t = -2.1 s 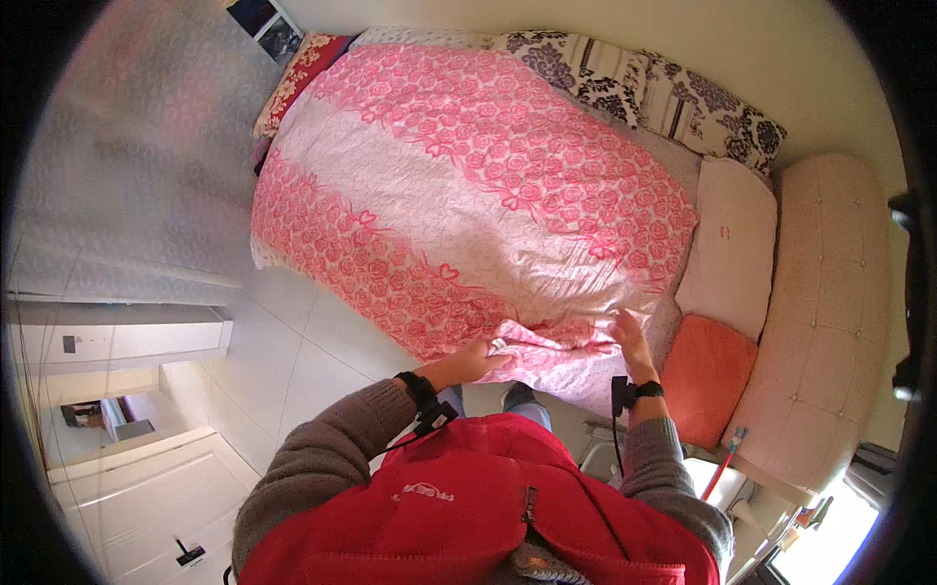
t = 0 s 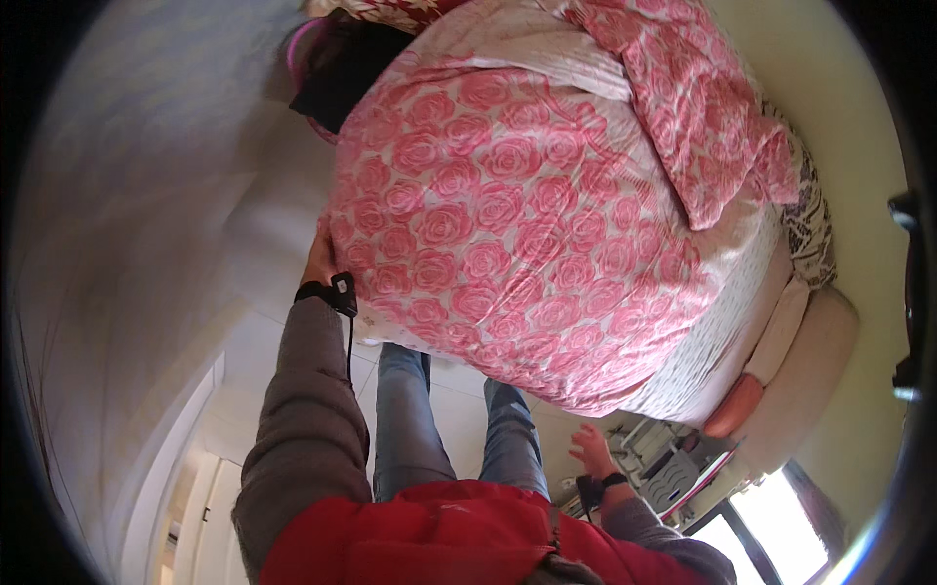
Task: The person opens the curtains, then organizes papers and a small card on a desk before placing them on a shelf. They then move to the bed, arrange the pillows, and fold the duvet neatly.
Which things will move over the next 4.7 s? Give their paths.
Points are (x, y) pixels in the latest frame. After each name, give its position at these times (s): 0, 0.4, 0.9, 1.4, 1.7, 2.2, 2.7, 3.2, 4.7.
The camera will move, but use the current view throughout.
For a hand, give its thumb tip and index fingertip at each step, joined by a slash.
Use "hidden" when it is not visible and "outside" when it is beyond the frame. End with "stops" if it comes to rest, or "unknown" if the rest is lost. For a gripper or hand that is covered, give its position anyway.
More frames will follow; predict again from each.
pink rose-patterned duvet: (549, 205) (557, 213) (767, 416) (720, 404) (705, 383) (714, 367) (702, 303) (711, 274) (691, 244)
left hand: (329, 222)/(350, 215) (265, 214)/(273, 203) unknown
right hand: (579, 434)/(579, 426) (605, 388)/(621, 388) (753, 421)/(754, 410) (703, 454)/(705, 444) (589, 475)/(602, 435) (605, 477)/(622, 438) (623, 409)/(625, 382) (673, 336)/(685, 310) (704, 260)/(716, 247)

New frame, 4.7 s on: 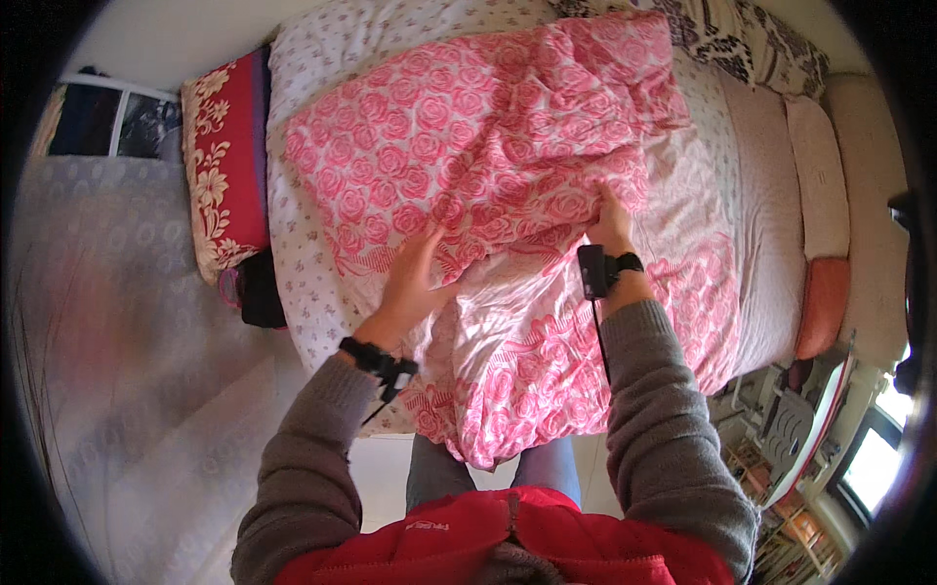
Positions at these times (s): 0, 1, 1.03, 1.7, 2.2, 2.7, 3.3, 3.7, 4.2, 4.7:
pink rose-patterned duvet: (520, 227) (509, 223) (506, 227) (511, 236) (514, 261) (508, 270) (494, 289) (509, 281) (524, 290) (538, 301)
left hand: (454, 282)/(436, 228) (389, 254)/(399, 249) (397, 251)/(403, 246) (346, 187)/(345, 184) (348, 277)/(355, 274) (474, 399)/(468, 387) (446, 405)/(447, 389) (473, 421)/(466, 402) (528, 448)/(518, 417) (542, 483)/(545, 458)
right hand: (591, 211)/(597, 185) (563, 366)/(567, 353) (579, 385)/(583, 372) (569, 402)/(580, 381) (570, 451)/(579, 434) (529, 459)/(542, 422) (533, 400)/(532, 386) (543, 418)/(542, 411) (592, 428)/(590, 417) (544, 460)/(557, 435)

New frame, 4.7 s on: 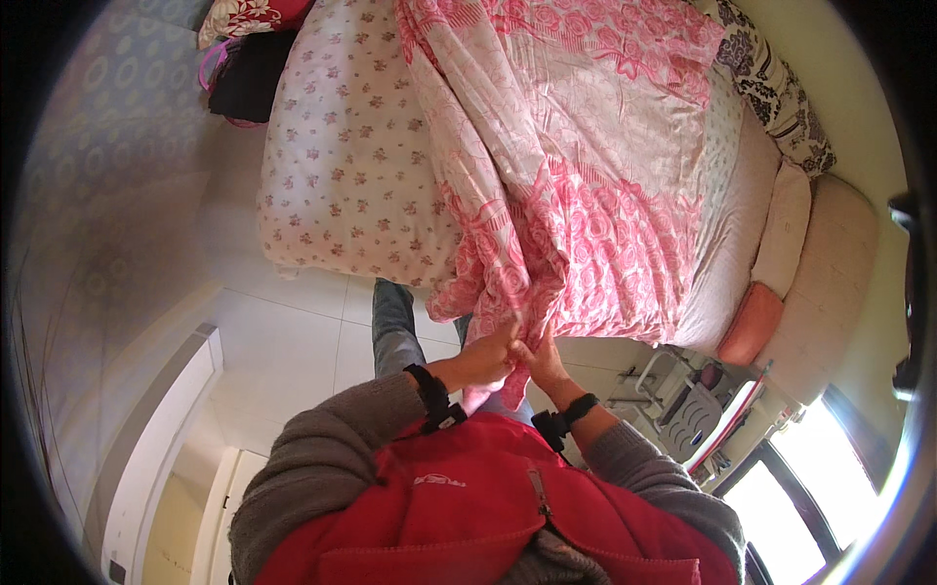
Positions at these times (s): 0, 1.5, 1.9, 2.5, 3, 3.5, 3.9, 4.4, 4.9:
pink rose-patterned duvet: (571, 161) (539, 147) (542, 157) (523, 176) (488, 165) (518, 183) (580, 176) (707, 242) (659, 203)
left hand: (512, 359)/(519, 331) (391, 263)/(398, 259) (405, 284)/(402, 271) (364, 313)/(357, 304) (372, 302)/(369, 291) (415, 302)/(425, 284) (452, 332)/(457, 298) (652, 431)/(655, 408) (466, 206)/(465, 157)
right hand: (521, 332)/(534, 310) (434, 390)/(417, 363) (593, 346)/(605, 334) (640, 316)/(647, 311) (578, 359)/(576, 359) (601, 335)/(581, 305) (707, 323)/(701, 317) (796, 339)/(799, 332) (604, 385)/(600, 377)

